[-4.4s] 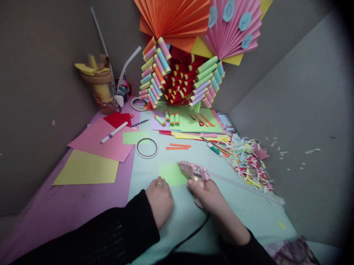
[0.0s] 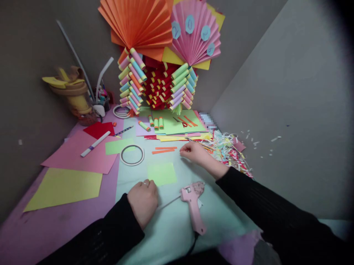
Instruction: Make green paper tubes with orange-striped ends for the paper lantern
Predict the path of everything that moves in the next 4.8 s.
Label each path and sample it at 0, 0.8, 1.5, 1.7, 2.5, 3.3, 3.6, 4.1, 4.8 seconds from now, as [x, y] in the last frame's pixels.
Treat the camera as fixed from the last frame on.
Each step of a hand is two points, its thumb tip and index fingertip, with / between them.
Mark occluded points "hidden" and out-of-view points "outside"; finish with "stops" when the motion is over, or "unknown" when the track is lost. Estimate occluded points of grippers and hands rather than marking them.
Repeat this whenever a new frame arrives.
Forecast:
orange paper strip: [163, 152] [164, 151] [160, 168] stops
left hand: [152, 194]/[153, 194] [155, 195]/[155, 196] [147, 189]/[150, 190] [148, 189]/[150, 191] [148, 187]/[150, 189] [149, 187]/[151, 187] stops
right hand: [183, 154]/[182, 155] [177, 152]/[178, 153] [175, 164]/[176, 165] stops

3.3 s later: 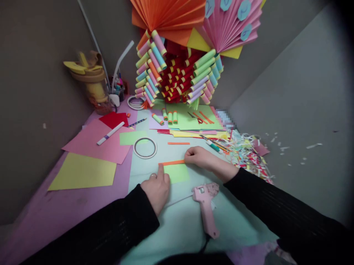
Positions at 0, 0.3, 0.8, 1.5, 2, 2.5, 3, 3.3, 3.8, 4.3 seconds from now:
right hand: [186, 161]/[187, 162] [186, 161]/[187, 162] [187, 161]/[187, 162] [187, 161]/[187, 162] [187, 160]/[187, 161] [186, 161]/[187, 161] [186, 160]/[187, 160] [188, 155]/[188, 157] [178, 168]/[163, 165] [191, 162]/[178, 161]

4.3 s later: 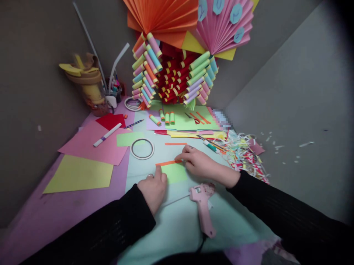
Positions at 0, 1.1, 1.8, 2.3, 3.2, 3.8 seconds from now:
orange paper strip: [169, 163] [168, 163] [168, 162] [169, 163] [170, 158] [172, 154]
right hand: [188, 162]/[175, 161] [189, 162]/[178, 164] [191, 159]/[180, 162] [189, 158]/[179, 162] [166, 170]/[161, 167] [175, 154]/[170, 156]

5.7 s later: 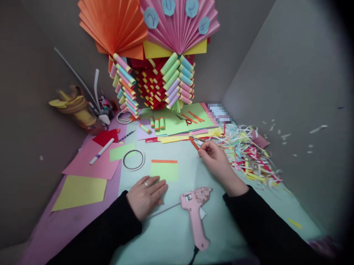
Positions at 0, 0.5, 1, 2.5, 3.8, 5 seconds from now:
pink hot glue gun: [194, 206] [194, 206] [194, 206] [194, 206] [175, 191] [169, 188]
orange paper strip: [195, 144] [195, 143] [185, 155] [190, 173] stops
left hand: [162, 198]/[168, 187] [160, 197]/[166, 177] [162, 193]/[166, 175] [148, 210]/[149, 205] [137, 184]/[150, 173] [140, 183]/[150, 175]
right hand: [199, 150]/[202, 152] [201, 150]/[198, 145] [194, 158]/[190, 157] [213, 183]/[217, 188] [165, 201]/[163, 193] [163, 197]/[158, 187]

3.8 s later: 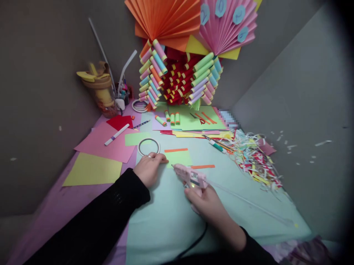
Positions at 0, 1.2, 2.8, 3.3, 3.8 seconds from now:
pink hot glue gun: [193, 180] [187, 177] hidden hidden [200, 176]
right hand: [186, 187]/[181, 180] [182, 184]/[175, 175] unknown

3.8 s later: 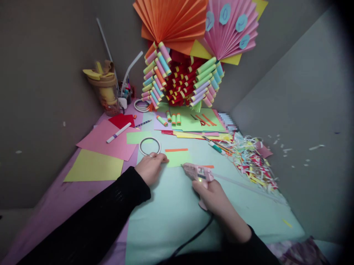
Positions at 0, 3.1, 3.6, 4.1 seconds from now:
pink hot glue gun: [200, 175] [176, 179] [149, 173] [111, 166]
orange paper strip: [205, 166] [205, 166] [204, 168] [199, 171]
left hand: [157, 168]/[166, 162] [188, 203]/[182, 203] unknown
right hand: [195, 181]/[189, 171] [186, 209]/[180, 176] [219, 181]/[211, 172] [207, 169]/[207, 171]

